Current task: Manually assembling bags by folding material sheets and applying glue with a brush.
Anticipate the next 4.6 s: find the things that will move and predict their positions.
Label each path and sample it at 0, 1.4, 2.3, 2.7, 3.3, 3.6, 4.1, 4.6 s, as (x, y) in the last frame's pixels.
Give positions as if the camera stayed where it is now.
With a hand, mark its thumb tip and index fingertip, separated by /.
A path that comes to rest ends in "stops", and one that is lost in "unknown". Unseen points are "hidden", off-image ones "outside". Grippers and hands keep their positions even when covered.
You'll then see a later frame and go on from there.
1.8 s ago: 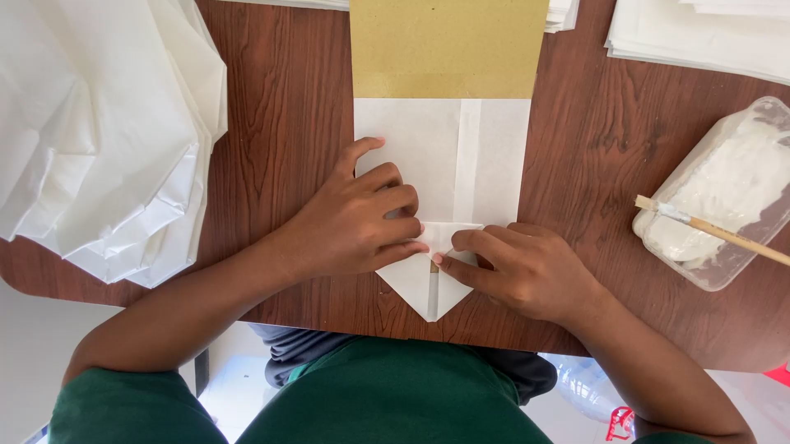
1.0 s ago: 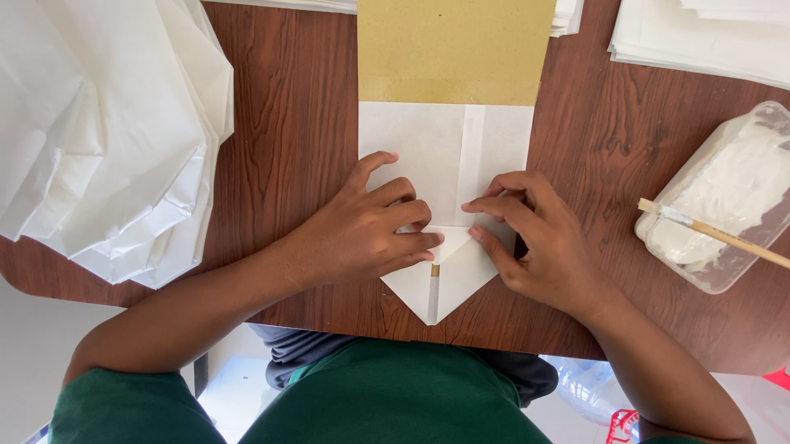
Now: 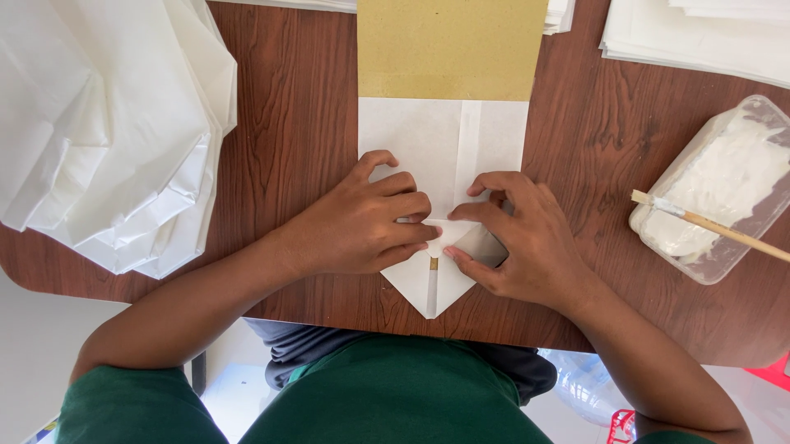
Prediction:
white paper bag with yellow cardboard insert: (441, 153) (439, 170) (442, 149) (438, 146) (442, 156) (445, 155) (448, 130) (441, 127)
left hand: (432, 235)/(432, 231) (405, 165)/(400, 108) (385, 226)/(402, 238) (397, 296)/(404, 282) (394, 279)/(409, 280) (388, 285)/(398, 295) (421, 269)/(429, 281) (423, 263)/(424, 267)
right hand: (447, 250)/(457, 216) (505, 199)/(505, 192) (459, 296)/(460, 289) (441, 295)/(450, 294) (463, 295)/(457, 286) (475, 291)/(489, 279) (482, 290)/(473, 281) (466, 276)/(462, 274)

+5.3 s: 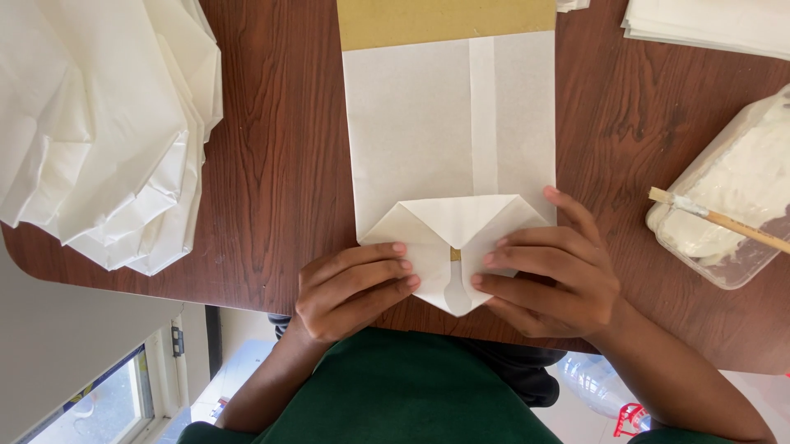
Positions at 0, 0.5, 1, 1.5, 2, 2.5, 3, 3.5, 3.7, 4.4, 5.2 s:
white paper bag with yellow cardboard insert: (453, 130) (447, 119) (446, 119) (444, 119) (445, 120) (446, 121) (443, 117) stops
left hand: (413, 277)/(415, 278) (417, 255)/(411, 249) (431, 243)/(419, 239) (429, 227)/(417, 227) (410, 228)/(443, 223) (419, 249)/(443, 213) (445, 228)/(428, 220) (437, 217)/(446, 222) (431, 225)/(448, 224) (421, 261)/(446, 226) (417, 260)/(441, 224)
right hand: (484, 289)/(480, 283) (459, 254)/(467, 253) (459, 244)/(468, 238) (465, 227)/(468, 227) (464, 228)/(471, 228) (469, 248)/(483, 211) (465, 228)/(480, 216) (461, 234)/(470, 214) (462, 232)/(479, 228) (450, 253)/(457, 197) (453, 241)/(454, 196)

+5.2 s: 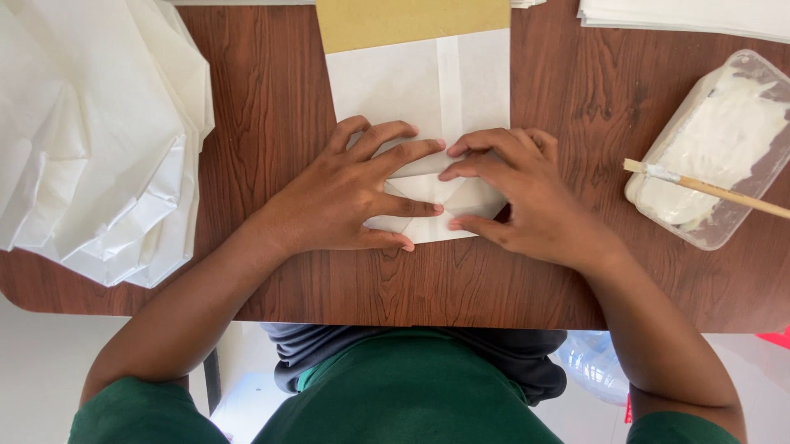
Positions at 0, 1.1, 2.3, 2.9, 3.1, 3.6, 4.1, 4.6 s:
white paper bag with yellow cardboard insert: (425, 104) (425, 107) (427, 106) (427, 105) (425, 106) (425, 111) (423, 118) (421, 87)
left hand: (414, 247)/(434, 210) (406, 249)/(431, 209) (407, 216)/(440, 208) (406, 218)/(430, 196) (406, 210)/(431, 197) (422, 274)/(433, 194) (410, 236)/(431, 184) (359, 137)/(350, 109)
right hand: (447, 225)/(443, 181) (406, 242)/(429, 173) (416, 242)/(435, 175) (447, 204)/(455, 171) (443, 270)/(434, 235) (442, 239)/(444, 239) (472, 273)/(481, 237) outside

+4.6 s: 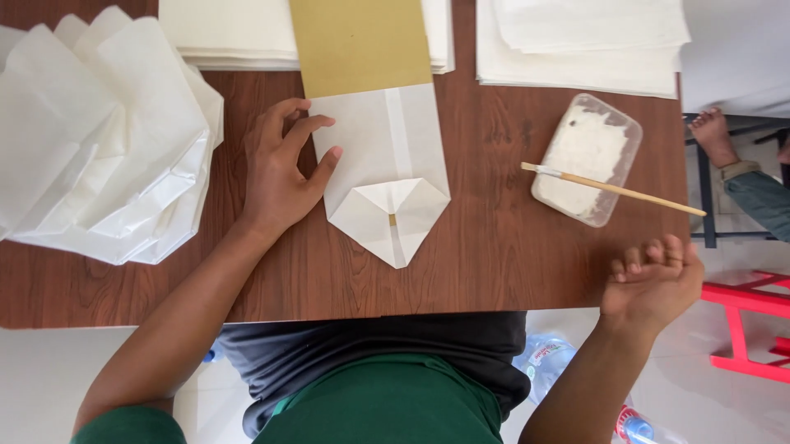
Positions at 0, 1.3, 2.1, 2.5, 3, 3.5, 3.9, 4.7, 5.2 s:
wooden glue brush: (614, 189) (740, 260) (750, 209) (653, 153) (495, 173) (477, 217) (479, 206) (500, 214) (491, 208)
left hand: (336, 145)/(330, 124) (352, 136)/(323, 98) (344, 130)/(326, 96) (332, 103)/(321, 70) (360, 167)/(379, 134) (363, 163)/(380, 126) stops
right hand: (687, 248)/(666, 245) (775, 267)/(742, 257) outside/(765, 230) (728, 184)/(698, 162) (535, 155)/(509, 157) (503, 221)/(496, 219) (496, 207)/(495, 204) (517, 220)/(522, 214) (504, 209)/(487, 203)

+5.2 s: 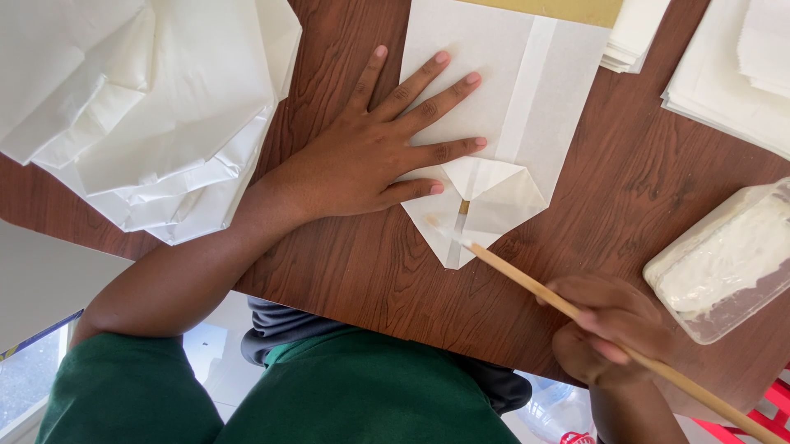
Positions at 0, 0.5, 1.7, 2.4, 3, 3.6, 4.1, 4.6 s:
wooden glue brush: (595, 328) (608, 340) (639, 362) (650, 357) (634, 376) (651, 373) (623, 380) (639, 376)
right hand: (617, 351)/(590, 313) (628, 359)/(608, 331) (692, 409)/(660, 376) (682, 359)/(697, 390) (628, 380)/(591, 351) (667, 394)/(656, 362) (606, 376)/(577, 340) (614, 366)/(574, 334)

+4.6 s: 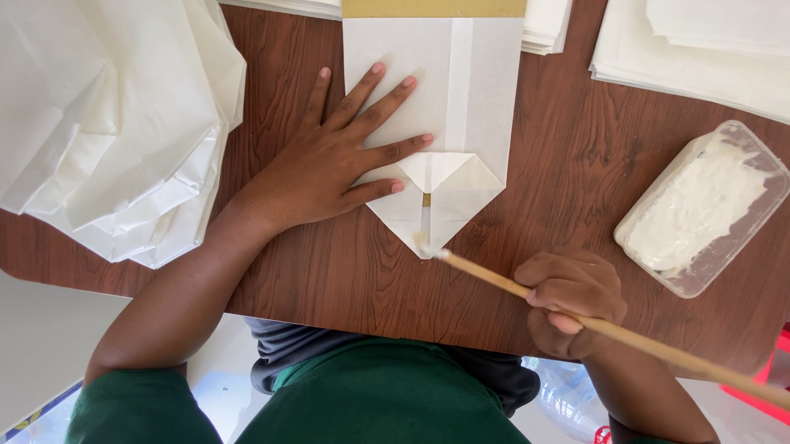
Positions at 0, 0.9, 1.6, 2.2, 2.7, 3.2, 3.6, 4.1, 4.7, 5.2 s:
wooden glue brush: (596, 324) (592, 352) (605, 336) (577, 300) (680, 275) outside (747, 282) (728, 271) stops
left hand: (403, 183)/(436, 139) (404, 184)/(436, 140) (403, 186)/(436, 141) (404, 187)/(437, 142) (409, 184)/(439, 122) (392, 178)/(411, 86) (398, 162)/(410, 122) (391, 177)/(424, 178) (385, 191)/(413, 188) (384, 213)/(410, 188)
right hand: (567, 317)/(538, 299) (584, 359)/(572, 340) (605, 347)/(574, 319) (562, 300)/(531, 276) (762, 288)/(775, 259) outside (786, 295)/(750, 311) (515, 315)/(533, 319) (440, 252)/(436, 263) (437, 227)/(444, 227)

